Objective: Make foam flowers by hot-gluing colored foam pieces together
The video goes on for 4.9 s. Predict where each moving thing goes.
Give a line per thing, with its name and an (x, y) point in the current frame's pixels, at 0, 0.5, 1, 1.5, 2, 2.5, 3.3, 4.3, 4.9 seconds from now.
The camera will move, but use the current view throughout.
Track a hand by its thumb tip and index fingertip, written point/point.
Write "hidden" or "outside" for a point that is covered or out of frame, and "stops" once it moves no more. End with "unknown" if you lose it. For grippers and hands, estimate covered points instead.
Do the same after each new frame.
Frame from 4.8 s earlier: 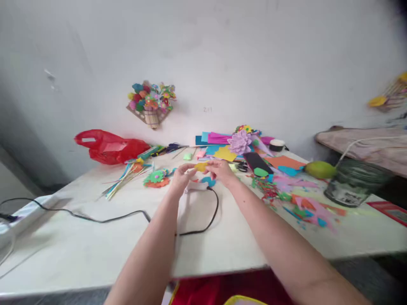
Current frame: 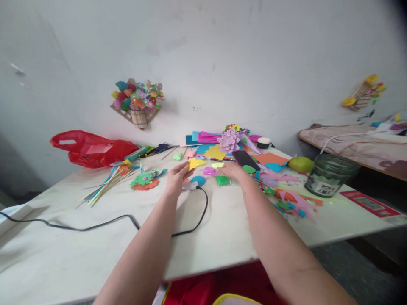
clear bag of green pieces: (223, 180) (223, 180) (220, 177) (217, 174) (215, 177) (199, 173) (192, 167) stops
left hand: (190, 166)/(189, 163) (191, 168)/(188, 164) (191, 169)/(188, 163) (191, 169)/(189, 165) (192, 168)/(191, 165) (196, 166)/(196, 173) (186, 163)/(188, 167) stops

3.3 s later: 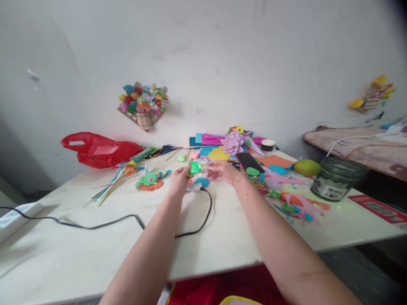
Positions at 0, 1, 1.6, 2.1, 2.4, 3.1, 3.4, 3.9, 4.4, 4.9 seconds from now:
right hand: (208, 169)/(205, 168) (206, 170)/(204, 170) (202, 171)/(202, 167) (200, 169)/(201, 166) (199, 170)/(197, 164) (198, 171)/(195, 167) (199, 170)/(198, 170) (201, 172)/(198, 171) (202, 170)/(199, 172) (205, 173)/(201, 171)

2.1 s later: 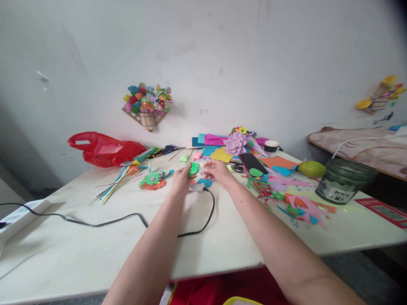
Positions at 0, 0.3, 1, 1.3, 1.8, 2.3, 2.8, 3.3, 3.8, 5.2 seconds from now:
right hand: (203, 170)/(204, 166) (202, 170)/(200, 164) (201, 171)/(198, 167) (202, 170)/(200, 170) (204, 172)/(200, 172) (205, 170)/(202, 172) (207, 173)/(203, 171) (206, 175)/(205, 174) (213, 167)/(211, 164) (210, 165)/(211, 168)

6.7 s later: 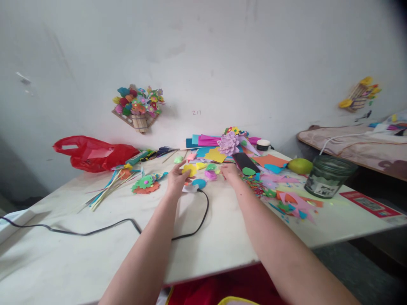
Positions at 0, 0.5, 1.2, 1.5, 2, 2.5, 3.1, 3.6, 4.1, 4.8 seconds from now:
left hand: (192, 170)/(186, 161) (192, 169)/(188, 168) (192, 167)/(190, 169) (192, 168)/(191, 169) (192, 167)/(190, 169) (194, 167)/(193, 172) (198, 171)/(196, 176) (195, 169)/(194, 174) stops
right hand: (220, 168)/(219, 171) (210, 162)/(212, 169) (207, 168)/(208, 168) (207, 164)/(209, 169) (205, 165)/(208, 170) (203, 164)/(206, 170) (200, 166)/(204, 170) (199, 170)/(202, 174) (200, 168)/(204, 172) (203, 164)/(204, 168)

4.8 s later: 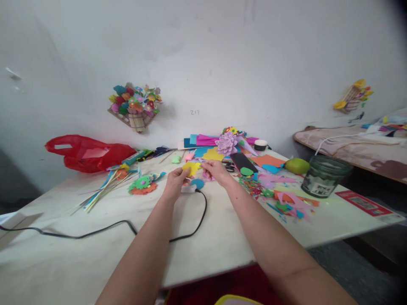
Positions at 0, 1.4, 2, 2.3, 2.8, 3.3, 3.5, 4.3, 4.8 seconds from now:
yellow foam flower cutout: (191, 169) (189, 167) (188, 167) (189, 167) (189, 167) (190, 167) (188, 167) (182, 161) (178, 168)
left hand: (190, 169)/(191, 172) (189, 168)/(187, 171) (188, 168)/(187, 171) (188, 169)/(187, 171) (189, 168)/(187, 172) (188, 168)/(187, 171) (187, 168)/(187, 171) (183, 161)/(182, 165) (178, 170)/(176, 171)

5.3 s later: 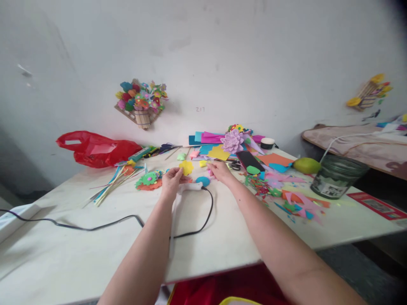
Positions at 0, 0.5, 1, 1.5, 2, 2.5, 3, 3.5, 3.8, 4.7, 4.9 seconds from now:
right hand: (207, 165)/(207, 172) (208, 164)/(208, 172) (206, 169)/(206, 175) (204, 174)/(203, 174) (203, 178)/(200, 175) (202, 176)/(201, 179) (197, 177)/(196, 175) (190, 183)/(193, 178) (189, 201)/(191, 195) (209, 174)/(206, 173) (202, 172)/(204, 173)

